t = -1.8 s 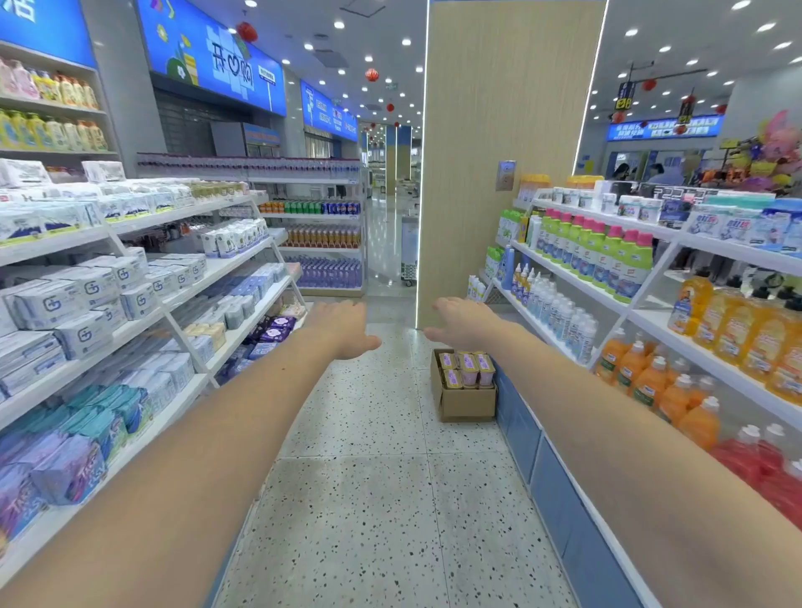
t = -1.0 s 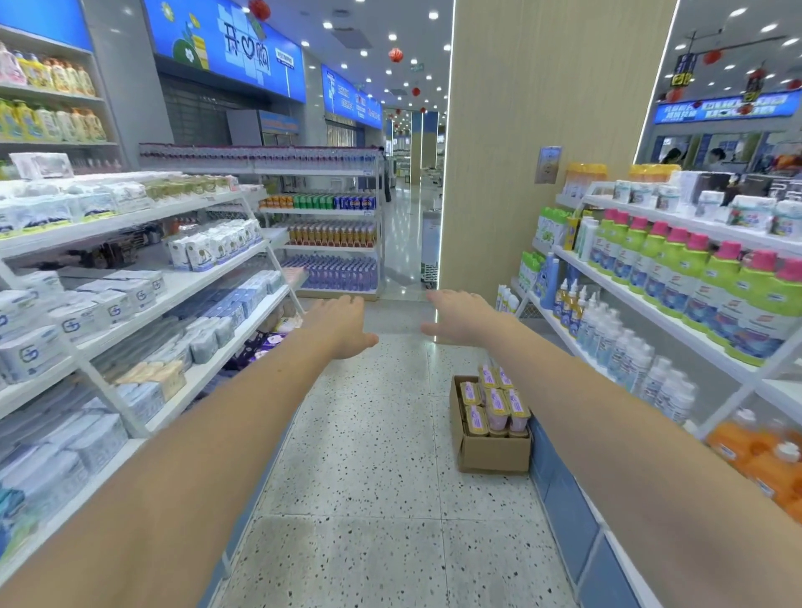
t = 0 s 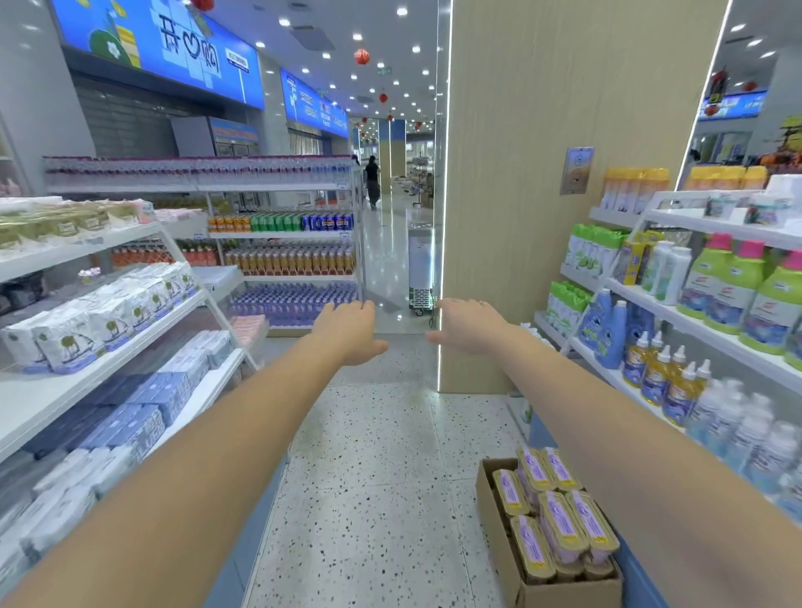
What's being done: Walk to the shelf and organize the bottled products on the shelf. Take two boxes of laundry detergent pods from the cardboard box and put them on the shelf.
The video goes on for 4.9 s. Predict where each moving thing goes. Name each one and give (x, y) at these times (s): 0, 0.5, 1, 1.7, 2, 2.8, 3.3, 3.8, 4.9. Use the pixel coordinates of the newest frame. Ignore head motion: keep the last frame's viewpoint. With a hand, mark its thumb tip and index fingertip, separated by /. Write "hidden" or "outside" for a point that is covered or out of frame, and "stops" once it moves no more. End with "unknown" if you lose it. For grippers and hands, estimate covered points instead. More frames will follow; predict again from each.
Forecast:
left hand: (386, 341)/(367, 310) (424, 262)/(409, 251) (444, 247)/(438, 237) (530, 268)/(534, 258) (570, 291)/(576, 284) (579, 350)/(589, 345) (552, 411)/(558, 407) (532, 450)/(535, 443) (530, 446)/(527, 451)
right hand: (424, 335)/(435, 304) (452, 260)/(460, 250) (473, 250)/(486, 241) (559, 280)/(579, 278) (601, 307)/(627, 306) (609, 385)/(634, 393) (587, 465)/(607, 479) (576, 525)/(595, 534) (579, 532)/(571, 549)

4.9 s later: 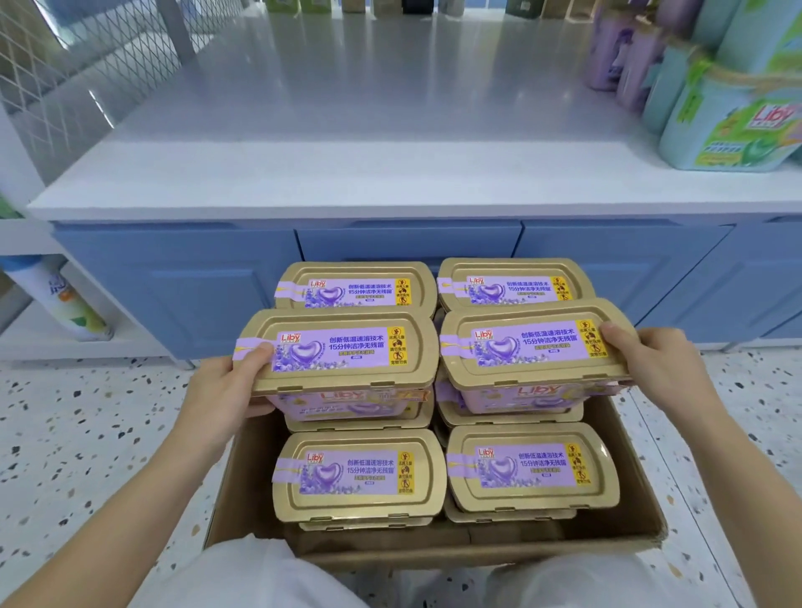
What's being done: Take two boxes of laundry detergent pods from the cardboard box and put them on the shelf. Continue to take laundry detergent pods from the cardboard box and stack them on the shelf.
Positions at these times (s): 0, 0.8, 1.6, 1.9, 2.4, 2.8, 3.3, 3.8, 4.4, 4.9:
purple detergent pod tub with gold lid: (341, 361) (313, 157) (332, 118) (334, 114) (326, 116) stops
purple detergent pod tub with gold lid: (535, 355) (553, 149) (498, 102) stops
purple detergent pod tub with gold lid: (356, 288) (356, 288) (356, 288) (356, 288) (356, 288) (356, 288) (356, 304) (338, 285) (305, 87) outside
purple detergent pod tub with gold lid: (515, 283) (515, 283) (515, 283) (515, 283) (515, 283) (515, 283) (513, 301) (520, 294) (558, 87) outside
left hand: (267, 337)/(279, 354) (226, 115)/(239, 134) (268, 67)/(273, 91) (260, 61)/(279, 106) (264, 188)/(239, 167) (297, 293)/(288, 295) (305, 298)/(314, 313) (272, 277)/(290, 296) (193, 57)/(225, 95) outside
right hand: (604, 318)/(616, 362) (621, 110)/(631, 146) (561, 66)/(566, 107) (562, 66)/(558, 114) (599, 164)/(590, 168) (570, 281)/(591, 280) (564, 289)/(564, 322) (592, 272)/(595, 314) outside/(685, 64) outside

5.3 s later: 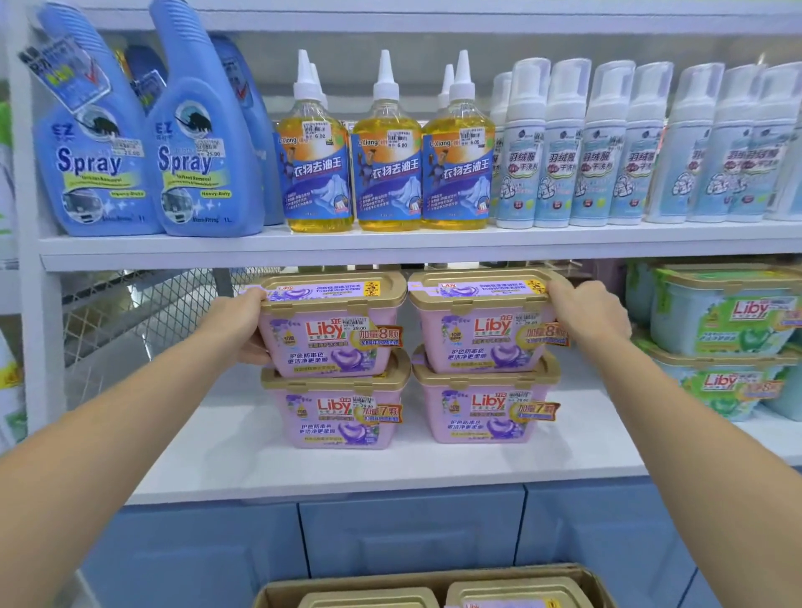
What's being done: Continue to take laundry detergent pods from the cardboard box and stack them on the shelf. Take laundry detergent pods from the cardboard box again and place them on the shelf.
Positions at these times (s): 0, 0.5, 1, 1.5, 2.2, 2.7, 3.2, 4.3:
purple detergent pod tub with gold lid: (338, 409) (338, 409) (338, 409) (338, 412) (378, 382) (429, 348) (436, 338) (443, 329)
purple detergent pod tub with gold lid: (484, 405) (484, 405) (484, 405) (483, 407) (514, 381) (544, 346) (549, 338) (552, 332)
purple detergent pod tub with gold lid: (331, 323) (327, 323) (327, 325) (329, 327) (372, 309) (427, 286) (439, 279) (447, 289)
purple detergent pod tub with gold lid: (482, 320) (485, 319) (490, 323) (495, 323) (520, 309) (554, 285) (558, 279) (559, 290)
left hand: (268, 293)/(276, 320) (250, 284)/(276, 332) (308, 334)/(279, 328) (337, 399)/(280, 364) (384, 400)/(346, 378) (433, 363)/(398, 348) (437, 355)/(406, 340) (395, 447)/(371, 394)
right hand: (560, 277)/(577, 295) (553, 278)/(551, 309) (512, 326)/(544, 315) (492, 417)/(539, 375) (522, 391)/(543, 365) (554, 356)/(568, 335) (558, 349)/(573, 327) (555, 449)/(570, 411)

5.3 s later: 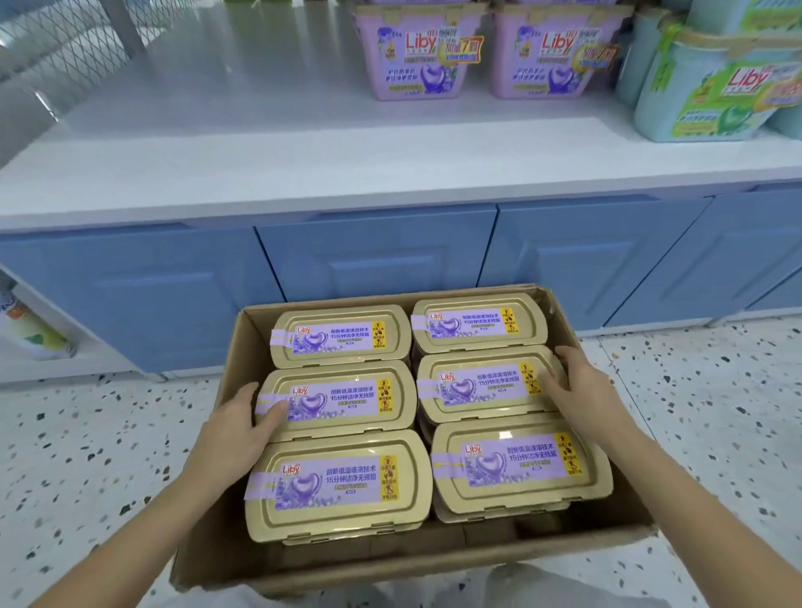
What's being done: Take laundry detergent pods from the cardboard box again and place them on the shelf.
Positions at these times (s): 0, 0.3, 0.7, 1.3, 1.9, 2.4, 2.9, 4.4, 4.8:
purple detergent pod tub with gold lid: (336, 399) (334, 397) (330, 394) (265, 210) (274, 120) (280, 109) (279, 107) (270, 89) (270, 89)
purple detergent pod tub with gold lid: (491, 382) (490, 384) (490, 380) (523, 195) (479, 98) (465, 86) (470, 91) (468, 77) (468, 77)
left hand: (286, 403)/(270, 391) (284, 403)/(294, 425) (271, 392)/(284, 420) (150, 181)/(174, 210) (180, 65)/(200, 113) (180, 46)/(209, 104) (150, 40)/(197, 100) (289, 341)/(301, 353) (272, 326)/(285, 345)
right hand: (539, 373)/(553, 352) (545, 376)/(550, 399) (546, 366)/(557, 393) (605, 154)/(608, 201) (555, 36)/(562, 90) (541, 30)/(539, 84) (579, 26)/(555, 88) (526, 315)/(525, 338) (544, 300)/(550, 336)

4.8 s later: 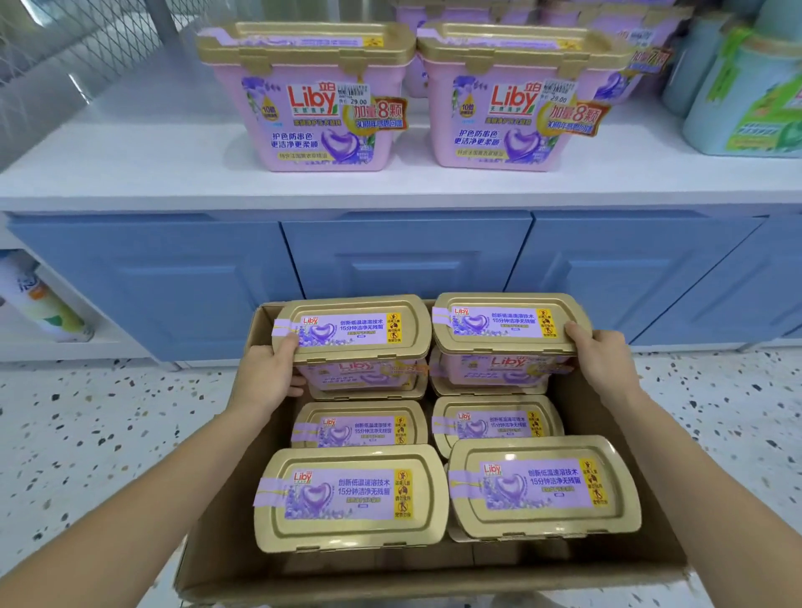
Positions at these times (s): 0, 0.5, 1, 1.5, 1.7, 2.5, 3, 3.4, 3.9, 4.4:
purple detergent pod tub with gold lid: (313, 95) (313, 95) (313, 95) (313, 95) (313, 95) (313, 93) (310, 117) (182, 101) (122, 68) (162, 54)
purple detergent pod tub with gold lid: (516, 95) (516, 95) (516, 95) (516, 95) (516, 95) (514, 98) (502, 101) (358, 81) (282, 57) (301, 40)
purple detergent pod tub with gold lid: (353, 340) (308, 171) outside outside outside outside outside outside outside outside
purple detergent pod tub with gold lid: (509, 335) (584, 140) outside outside outside outside outside outside outside outside
left hand: (291, 327)/(303, 347) (194, 127)/(213, 181) outside outside outside (297, 116)/(208, 25) (302, 142)/(252, 131) (191, 134)/(141, 116) (140, 106)/(101, 82) (172, 89)/(132, 67)
right hand: (574, 318)/(579, 357) (677, 91)/(688, 143) outside outside outside (529, 158)/(555, 139) (506, 154)/(538, 135) (386, 135)/(417, 114) (313, 99)/(356, 89) (331, 79)/(366, 69)

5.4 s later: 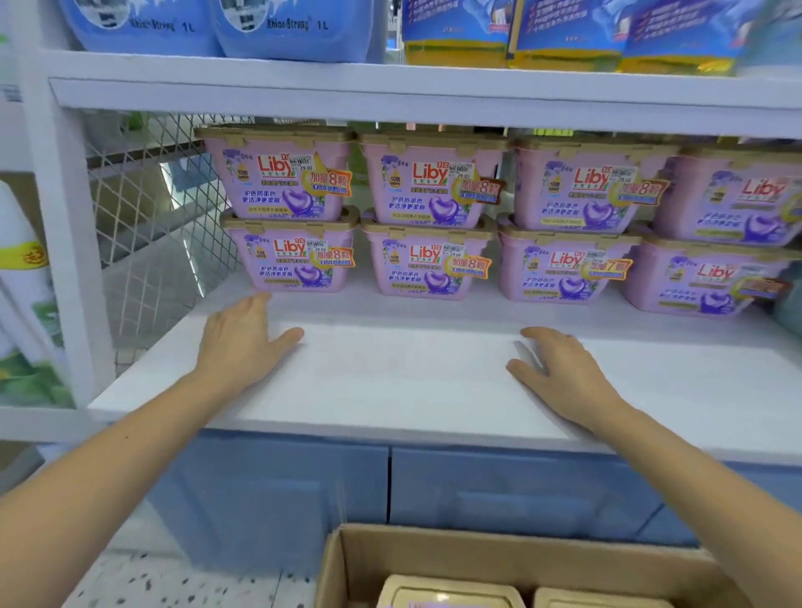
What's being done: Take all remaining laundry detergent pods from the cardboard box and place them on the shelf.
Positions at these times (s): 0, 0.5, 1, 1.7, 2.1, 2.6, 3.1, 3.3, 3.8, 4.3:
purple detergent pod tub with gold lid: hidden outside outside outside outside outside (437, 368) (453, 332) (442, 326) (441, 326)
purple detergent pod tub with gold lid: hidden outside outside outside outside outside (771, 370) (722, 327) (644, 336) (652, 339)
left hand: (300, 334)/(268, 300) (369, 572)/(314, 487) outside outside outside outside (333, 317)/(333, 359) (367, 283)/(365, 319) (368, 277)/(368, 308) (335, 308)/(344, 338)
right hand: (511, 367)/(525, 336) (736, 565)/(731, 497) outside outside outside outside outside outside/(801, 325) (730, 272)/(743, 324) outside/(766, 371)

